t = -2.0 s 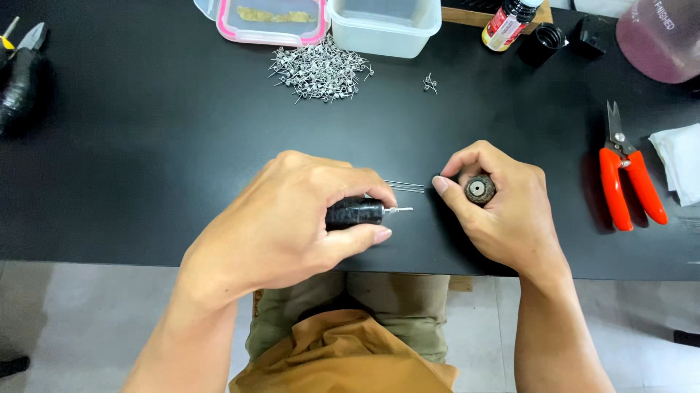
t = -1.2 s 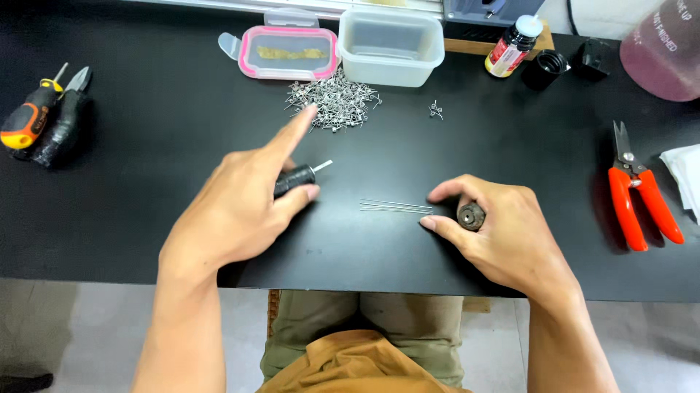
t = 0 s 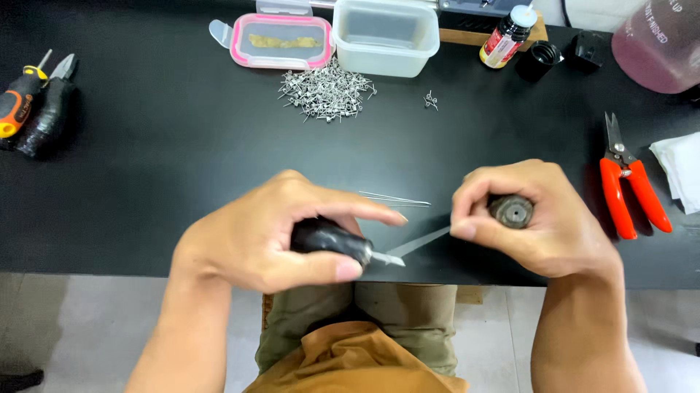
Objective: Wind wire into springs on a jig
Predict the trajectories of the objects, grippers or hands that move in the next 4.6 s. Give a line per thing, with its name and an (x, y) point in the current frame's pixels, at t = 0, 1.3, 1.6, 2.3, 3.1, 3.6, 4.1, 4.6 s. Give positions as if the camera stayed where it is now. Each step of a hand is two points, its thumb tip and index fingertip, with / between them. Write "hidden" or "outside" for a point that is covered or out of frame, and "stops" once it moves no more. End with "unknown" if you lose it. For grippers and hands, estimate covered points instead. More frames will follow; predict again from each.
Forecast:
black taped jig with metal pin: (334, 242) (359, 256) (365, 225) (369, 227) (397, 240) (400, 234) (391, 227) (392, 235)
worn cylindrical winding tool: (511, 211) (467, 200) (458, 230) (439, 230) (449, 237) (442, 222) (435, 212) (437, 224)
thin steel wire piece: (419, 241) (407, 247) (409, 201) (404, 203) (433, 268) (413, 232) stops
left hand: (360, 270)/(397, 224) (383, 286)/(409, 254) (403, 258)/(412, 207) (403, 248)/(409, 212) (410, 259)/(437, 210) (395, 254)/(435, 202) (400, 245)/(397, 224) (399, 253)/(405, 225)
right hand: (450, 223)/(466, 231) (456, 216)/(438, 175) (448, 250)/(471, 210) (436, 256)/(460, 222) (445, 265)/(450, 218) (476, 178)/(455, 252) (436, 220)/(418, 173) (436, 238)/(426, 214)

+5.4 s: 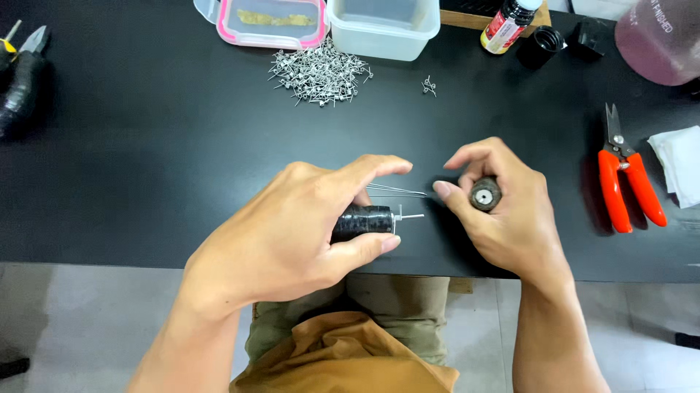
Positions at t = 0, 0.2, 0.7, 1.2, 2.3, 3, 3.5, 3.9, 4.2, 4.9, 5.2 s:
black taped jig with metal pin: (364, 223) (358, 220) (327, 191) (290, 167) (344, 250) (347, 252) (346, 254) (349, 243) (359, 222) stops
worn cylindrical winding tool: (485, 194) (478, 196) (474, 198) (461, 200) (494, 217) (489, 221) (488, 223) (473, 205) (457, 226) stops
thin steel wire piece: (397, 218) (393, 219) (359, 191) hidden hidden hidden hidden hidden hidden hidden hidden
thin steel wire piece: hidden hidden hidden hidden (408, 248) (404, 252) (402, 253) (402, 232) (406, 194) (396, 192) (397, 196)
left hand: (392, 242)/(404, 173) (386, 237)/(388, 216) (347, 208)/(355, 188) (310, 184)/(317, 91) (368, 285)/(423, 223) (371, 291)/(411, 249) (368, 294)/(406, 253) (377, 277)/(405, 240) (399, 256)/(408, 203) (392, 243)/(401, 201) (397, 248)/(402, 203)
right hand: (442, 185)/(452, 171) (437, 185)/(445, 183) (435, 186)/(442, 190) (419, 202)/(425, 198) (430, 225)/(449, 232) (427, 223)/(443, 234) (426, 225)/(443, 234) (459, 228)/(446, 175) (444, 247)/(470, 212) (440, 249)/(472, 220) (437, 250)/(467, 221)

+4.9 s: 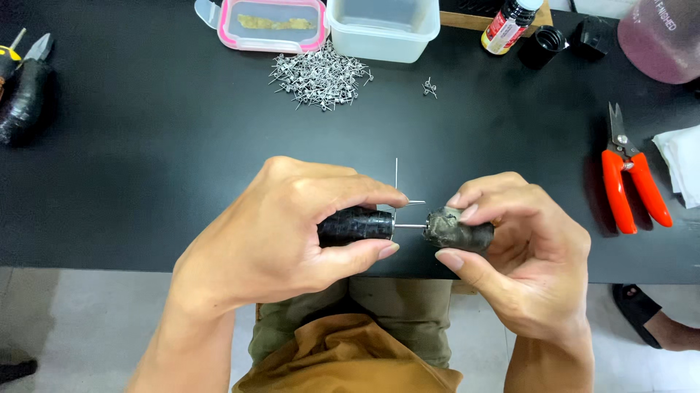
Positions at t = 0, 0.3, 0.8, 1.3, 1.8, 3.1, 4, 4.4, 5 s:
black taped jig with metal pin: (358, 226) (361, 229) (363, 230) (366, 233) (395, 238) (386, 224) (367, 228) (361, 225) (307, 171)
worn cylindrical winding tool: (457, 230) (455, 231) (452, 233) (439, 235) (444, 233) (431, 213) (467, 214) (482, 200) (473, 204)
thin steel wire piece: (396, 196) (397, 200) (400, 201) (396, 198) (423, 281) (406, 234) (397, 223) (394, 221) (340, 167)
left hand: (392, 247)/(401, 206) (397, 253)/(402, 207) (399, 255)/(406, 209) (399, 256)/(405, 212) (402, 259)/(430, 200) (393, 240)/(402, 215) (393, 268)/(402, 163) (389, 245)/(397, 199) (326, 189)/(336, 162)
right hand: (441, 253)/(473, 224) (438, 254)/(468, 225) (447, 257)/(464, 235) (432, 262)/(461, 226) (486, 186)/(466, 267) (429, 243)/(428, 201) (454, 241)/(476, 193) (440, 188)/(447, 182) (430, 198)/(435, 191)

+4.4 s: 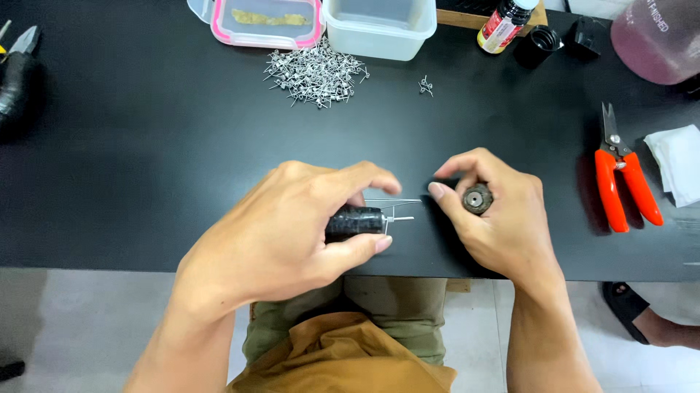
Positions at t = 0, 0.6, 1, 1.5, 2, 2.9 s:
black taped jig with metal pin: (357, 223) (302, 168) (278, 154) (299, 181) (336, 254) (346, 227)
worn cylindrical winding tool: (477, 199) (468, 203) (456, 205) (481, 199) (489, 237) (457, 210)
thin steel wire piece: (389, 219) (335, 165) hidden hidden hidden hidden
thin steel wire piece: hidden hidden hidden (397, 186) (400, 258) (399, 201)
left hand: (384, 243)/(392, 197) (321, 187)/(332, 159) (299, 170)/(302, 70) (328, 206)/(352, 148) (357, 290)/(413, 239) (385, 268)/(400, 215)
right hand: (436, 186)/(442, 181) (426, 196)/(431, 189) (411, 206)/(418, 205) (431, 192)/(437, 201) (429, 232)/(443, 246) (472, 212)/(468, 193)

